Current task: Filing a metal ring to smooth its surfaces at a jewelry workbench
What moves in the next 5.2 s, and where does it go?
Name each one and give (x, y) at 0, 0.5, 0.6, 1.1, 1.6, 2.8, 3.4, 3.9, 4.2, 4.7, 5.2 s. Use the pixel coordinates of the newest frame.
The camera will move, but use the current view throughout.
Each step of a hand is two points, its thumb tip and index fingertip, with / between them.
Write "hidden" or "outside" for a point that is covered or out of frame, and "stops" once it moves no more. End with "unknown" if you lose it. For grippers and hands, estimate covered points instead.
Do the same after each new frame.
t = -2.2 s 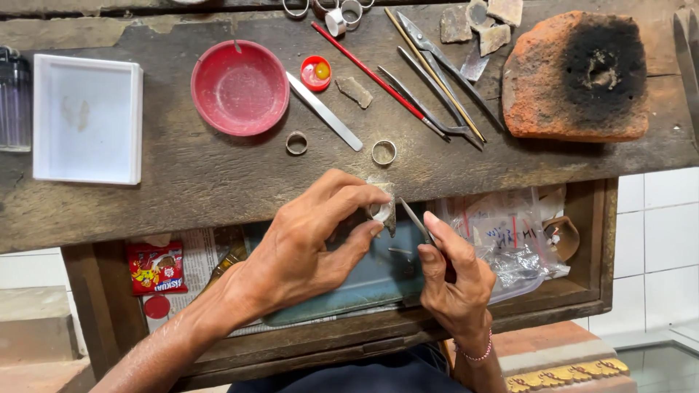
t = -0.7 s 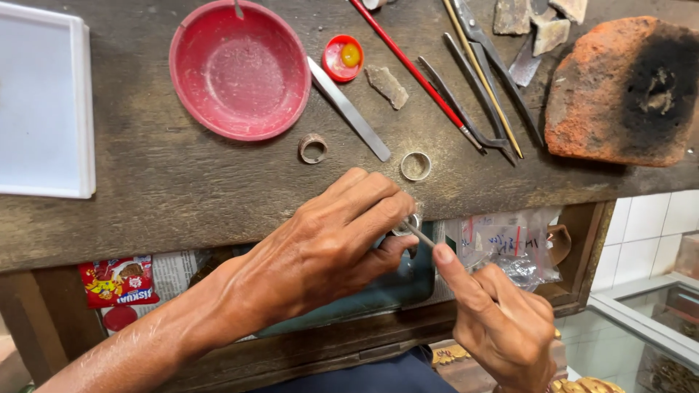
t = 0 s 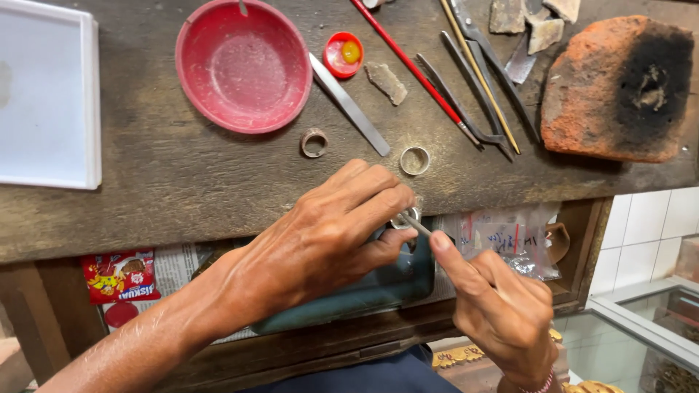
slim steel hand file: (422, 229) (418, 217) (415, 216) (424, 236) (426, 238) (419, 227) (414, 216) (412, 217) (423, 226) (415, 221) (415, 223)
right hand: (478, 255)/(439, 237) (463, 239)/(429, 221) (468, 240)/(434, 224) (474, 271)/(446, 249) (476, 270)/(450, 249) (466, 252)/(433, 233) (456, 240)/(425, 223) (459, 239)/(424, 221) (466, 253)/(441, 237) (456, 248)/(427, 229) (457, 254)/(430, 233)

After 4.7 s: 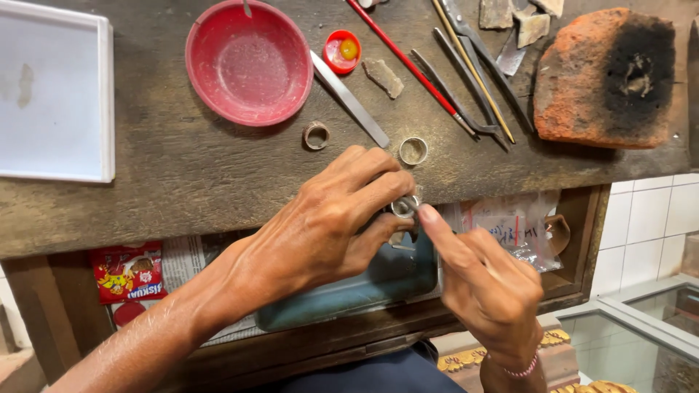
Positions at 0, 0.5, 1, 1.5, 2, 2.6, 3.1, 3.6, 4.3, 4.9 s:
wide patterned silver ring: (404, 205) (404, 203) (403, 203) (401, 204) (403, 203) (410, 207) (414, 208) (416, 208) (415, 212) (432, 270)
slim steel hand file: (415, 206) (415, 207) (417, 219) (419, 220) (420, 223) (413, 203) (426, 216) (431, 233) (421, 215) (450, 260)
left hand: (404, 210)/(408, 196) (406, 212)/(410, 197) (406, 213)/(404, 197) (406, 214)/(398, 202) (414, 216)/(405, 198) (419, 216)/(414, 197) (422, 224)/(421, 194) (427, 222)/(416, 199) (425, 225)/(419, 202) (436, 297)/(436, 256)
right hand: (456, 231)/(427, 212) (457, 236)/(430, 215) (459, 248)/(432, 230) (461, 255)/(439, 234) (462, 256)/(440, 235) (454, 229)/(426, 208) (460, 250)/(445, 228) (467, 265)/(453, 245) (468, 244)/(439, 223) (441, 270)/(447, 253)

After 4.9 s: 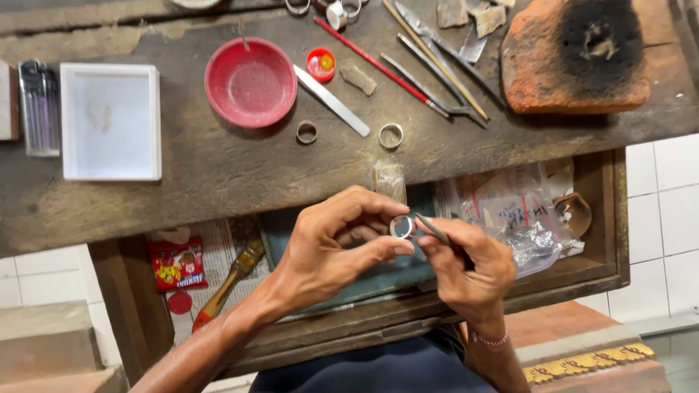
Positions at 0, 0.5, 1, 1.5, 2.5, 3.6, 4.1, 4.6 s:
wide patterned silver ring: (402, 227) (391, 239) (384, 234) (383, 234) (385, 234) (373, 229) stops
slim steel hand file: (433, 229) (418, 229) (409, 223) (404, 225) (408, 228) (407, 247) stops
left hand: (407, 251)/(405, 215) (390, 261)/(386, 225) (384, 253)/(378, 220) (383, 253)/(376, 221) (382, 247)/(378, 219) (371, 251)/(377, 218) stops
right hand: (426, 239)/(430, 223) (411, 240)/(411, 228) (403, 233)/(401, 221) (400, 233)/(397, 221) (399, 235)/(402, 222) (393, 247)/(400, 245) (396, 251)/(402, 249) (393, 253)/(401, 250)

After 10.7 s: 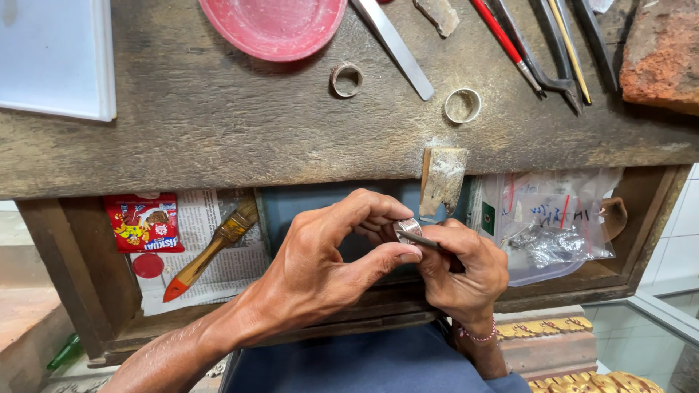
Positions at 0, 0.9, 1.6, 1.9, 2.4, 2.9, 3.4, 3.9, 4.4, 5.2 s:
wide patterned silver ring: (407, 230) (405, 226) (404, 223) (397, 216) (406, 234) (411, 241) (409, 240) (410, 240) (410, 242) (412, 217)
slim steel hand file: (423, 240) (411, 236) (432, 237) (447, 238) (450, 238) (473, 231) (446, 225) (445, 224) (443, 223) (451, 216)
left hand: (414, 256)/(409, 219) (410, 254)/(409, 212) (401, 251)/(413, 212) (391, 236)/(416, 203) (389, 227)/(428, 223) (407, 267)/(429, 226) (410, 267)/(422, 232) (414, 265)/(423, 235) (413, 268)/(423, 234) (417, 243)/(418, 201)
right hand: (418, 248)/(421, 239) (413, 246)/(420, 234) (430, 244)/(434, 230) (435, 241)/(436, 230) (443, 246)/(443, 230) (458, 243)/(449, 221) (441, 236)/(437, 219) (439, 235)/(436, 219) (438, 239)/(434, 220) (461, 244)/(445, 215)

